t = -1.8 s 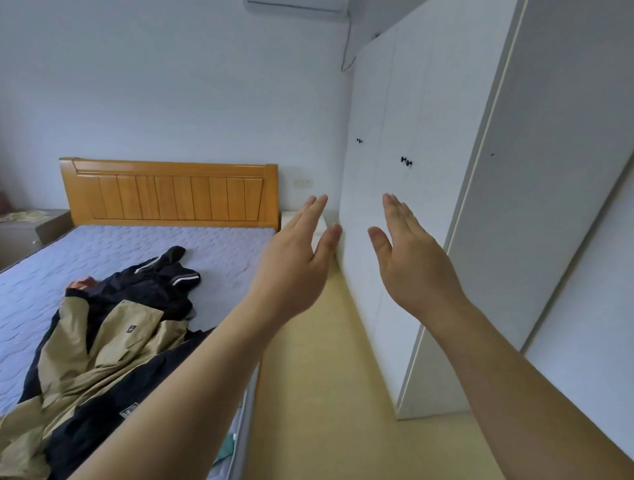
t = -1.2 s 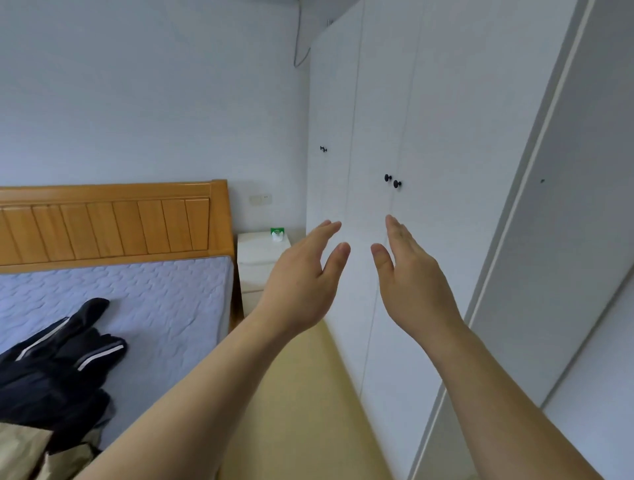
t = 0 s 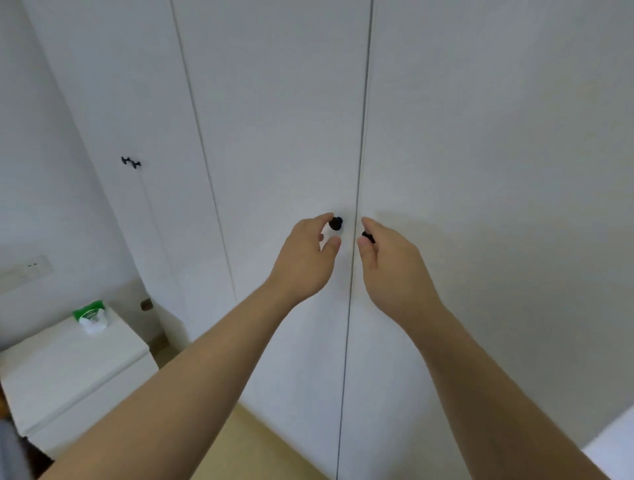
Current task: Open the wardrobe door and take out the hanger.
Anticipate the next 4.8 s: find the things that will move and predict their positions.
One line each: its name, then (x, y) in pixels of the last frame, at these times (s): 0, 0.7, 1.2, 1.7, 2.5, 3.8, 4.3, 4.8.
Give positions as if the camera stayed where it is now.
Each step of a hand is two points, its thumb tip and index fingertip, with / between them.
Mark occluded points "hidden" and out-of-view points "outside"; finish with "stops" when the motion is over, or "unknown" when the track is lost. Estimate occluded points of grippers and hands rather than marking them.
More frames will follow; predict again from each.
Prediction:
white wardrobe door (left-hinged): (285, 198) (262, 204) (218, 214) (142, 234) (76, 216) (120, 226) stops
white wardrobe door (right-hinged): (495, 228) (489, 226) (437, 238) (437, 238) hidden (529, 224) (501, 269) (516, 319)
left hand: (335, 235)/(333, 215) (305, 237)/(316, 230) (221, 243)/(228, 231) (110, 248)/(116, 247) outside (352, 208)/(367, 214) (326, 248)/(346, 259) (334, 358)/(347, 383)
right hand: (366, 236)/(365, 217) (336, 240)/(339, 224) (250, 261)/(249, 273) (142, 286)/(141, 285) (11, 259)/(16, 241) (378, 255)/(389, 241) (346, 279)/(352, 267) (388, 406)/(381, 425)

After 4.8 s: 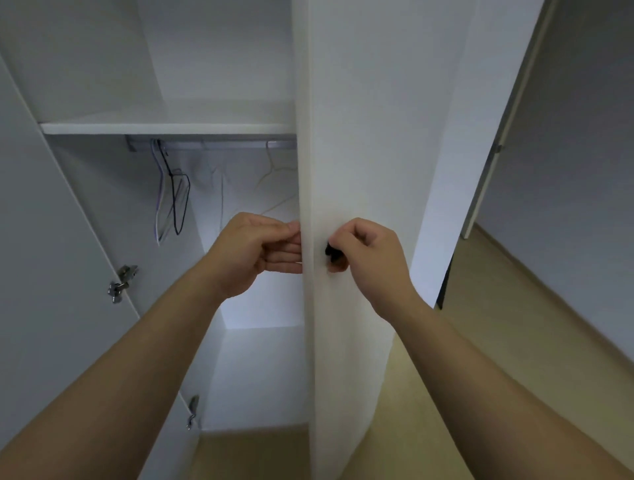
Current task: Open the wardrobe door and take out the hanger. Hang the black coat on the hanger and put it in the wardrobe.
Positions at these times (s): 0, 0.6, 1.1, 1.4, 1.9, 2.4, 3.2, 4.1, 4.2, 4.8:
white wardrobe door (right-hinged): (367, 203) (470, 207) (506, 201) (509, 225) (461, 316) stops
pale peach wire hanger: (277, 193) (277, 193) (277, 193) (277, 193) (277, 193) (277, 193) (257, 184) (299, 279) (306, 305) outside
left hand: (300, 227)/(310, 241) (489, 265)/(488, 270) (545, 266)/(545, 271) (515, 280)/(520, 290) (333, 250)/(329, 271) (243, 208)/(248, 216) (274, 206)/(272, 211) (278, 265)/(293, 266) (291, 281)/(301, 285) outside
right hand: (336, 239)/(336, 251) (510, 258)/(494, 277) (572, 262)/(546, 262) (629, 285)/(592, 297) (360, 260)/(352, 281) (276, 224)/(275, 241) (293, 196)/(289, 209) (317, 331)/(314, 322) (312, 356)/(314, 344) outside

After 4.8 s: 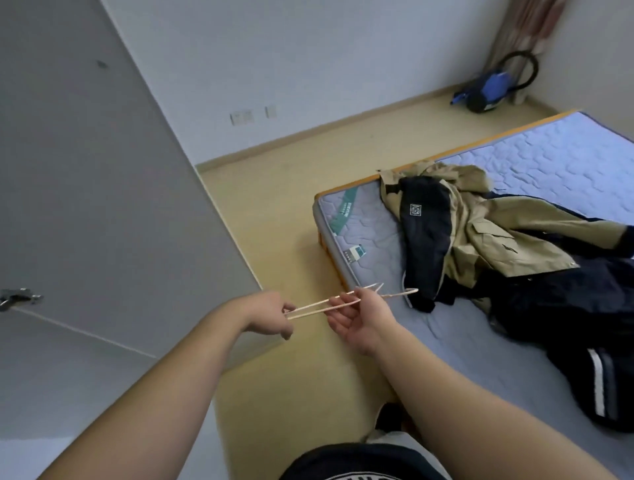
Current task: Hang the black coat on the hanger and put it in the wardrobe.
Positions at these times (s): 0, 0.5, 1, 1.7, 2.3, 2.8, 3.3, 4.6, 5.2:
pale peach wire hanger: (347, 300) (486, 265) (481, 224) (549, 273) (564, 342) (575, 363) outside (491, 282) (500, 250)
black coat with striped sleeves: (570, 302) (570, 302) (570, 302) (570, 302) (570, 302) (596, 304) outside (430, 305) (441, 291)
left hand: (289, 335)/(297, 317) (413, 282)/(401, 271) (429, 211)/(420, 226) (495, 275)/(487, 282) (520, 310)/(515, 314) (517, 317)/(518, 320) (591, 315)/(584, 313) (444, 226)/(440, 252) (439, 231)/(433, 220)
right hand: (351, 291)/(341, 297) (465, 247)/(450, 248) (472, 228)/(465, 227) (548, 298)/(524, 293) (554, 364)/(526, 359) (566, 381)/(537, 375) (629, 373)/(593, 368) (497, 257)/(480, 275) (506, 225)/(490, 244)

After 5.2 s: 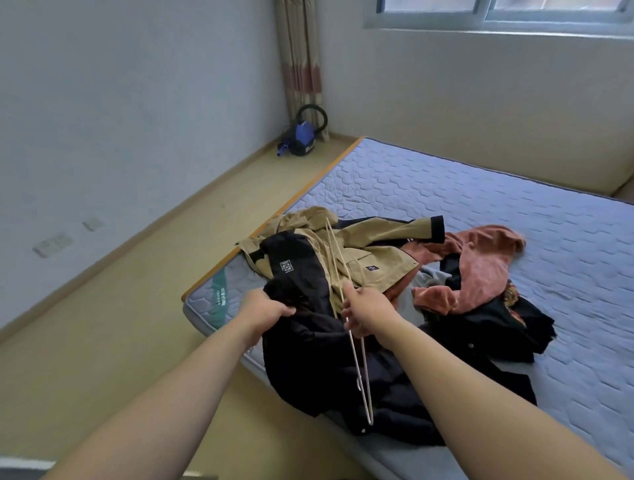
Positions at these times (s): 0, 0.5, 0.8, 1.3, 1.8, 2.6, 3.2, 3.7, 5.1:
pale peach wire hanger: (351, 312) (330, 255) (354, 207) (316, 254) (307, 262) (315, 219) (349, 225) (347, 240) (265, 302)
black coat with striped sleeves: (332, 361) (298, 307) (261, 276) (245, 267) (240, 288) (305, 319) (307, 318) (300, 322) (236, 379)
left hand: (296, 314)/(288, 302) (264, 177)/(260, 182) (204, 94)/(202, 108) (163, 71)/(161, 77) (147, 130)/(135, 150) (276, 263)/(273, 252) (249, 290)/(257, 275) (230, 246)/(240, 255) (148, 260)/(153, 280)
right hand: (346, 283)/(343, 306) (339, 223)/(332, 244) (348, 182)/(341, 194) (283, 228)/(285, 202) (292, 221)/(284, 215) (302, 196)/(294, 178) (331, 204)/(330, 187) (329, 219)/(328, 210) (254, 262)/(274, 291)

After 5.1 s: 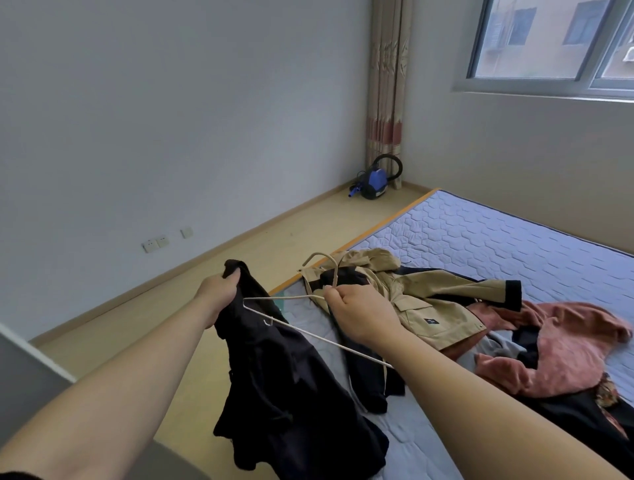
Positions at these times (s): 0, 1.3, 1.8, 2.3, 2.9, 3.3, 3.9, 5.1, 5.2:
pale peach wire hanger: (332, 322) (359, 349) (360, 336) (324, 332) (286, 301) (289, 281) (318, 291) (347, 277) (347, 288)
black coat with striped sleeves: (287, 391) (319, 373) (320, 378) (302, 363) (308, 320) (301, 321) (277, 363) (258, 374) (257, 377)
left hand: (241, 266)/(240, 283) (340, 270)/(329, 263) (344, 271)/(332, 274) (318, 250)/(306, 253) (249, 217)/(236, 226) (252, 204)/(248, 216) (284, 213)/(285, 242) (243, 252)/(226, 249) (227, 273)/(222, 256)
right hand: (328, 283)/(340, 314) (335, 271)/(332, 278) (346, 261)/(338, 264) (315, 313)/(354, 256) (316, 246)/(336, 199) (355, 247)/(348, 204) (342, 282)/(337, 289) (381, 234)/(387, 237) (374, 239)/(381, 241)

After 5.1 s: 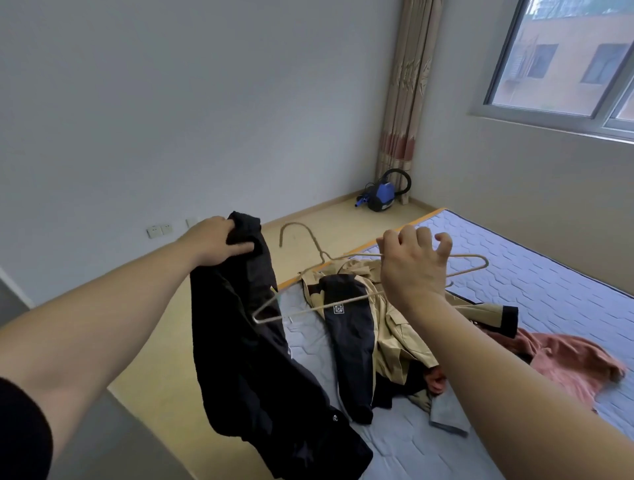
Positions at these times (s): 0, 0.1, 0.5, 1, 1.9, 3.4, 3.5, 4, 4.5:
pale peach wire hanger: (352, 280) (350, 291) (286, 377) (299, 388) (304, 355) (395, 202) (398, 202) (423, 195) (431, 167)
black coat with striped sleeves: (253, 366) (251, 369) (284, 362) (348, 363) (331, 384) (470, 279) (479, 284) (513, 294) (468, 298)
left hand: (252, 245)/(235, 240) (234, 263)/(231, 246) (302, 250)/(320, 239) (353, 234)/(379, 220) (367, 280)/(409, 285) (380, 350)/(378, 308) (397, 361)/(397, 319) (401, 320)/(411, 319) (338, 233)/(349, 235)
right hand: (389, 242)/(394, 246) (382, 246)/(389, 249) (305, 308)/(281, 290) (298, 314)/(279, 302) (324, 289)/(325, 289) (486, 134)/(477, 148) (493, 140)/(480, 150) (544, 152)/(525, 156) (562, 156)/(547, 145)

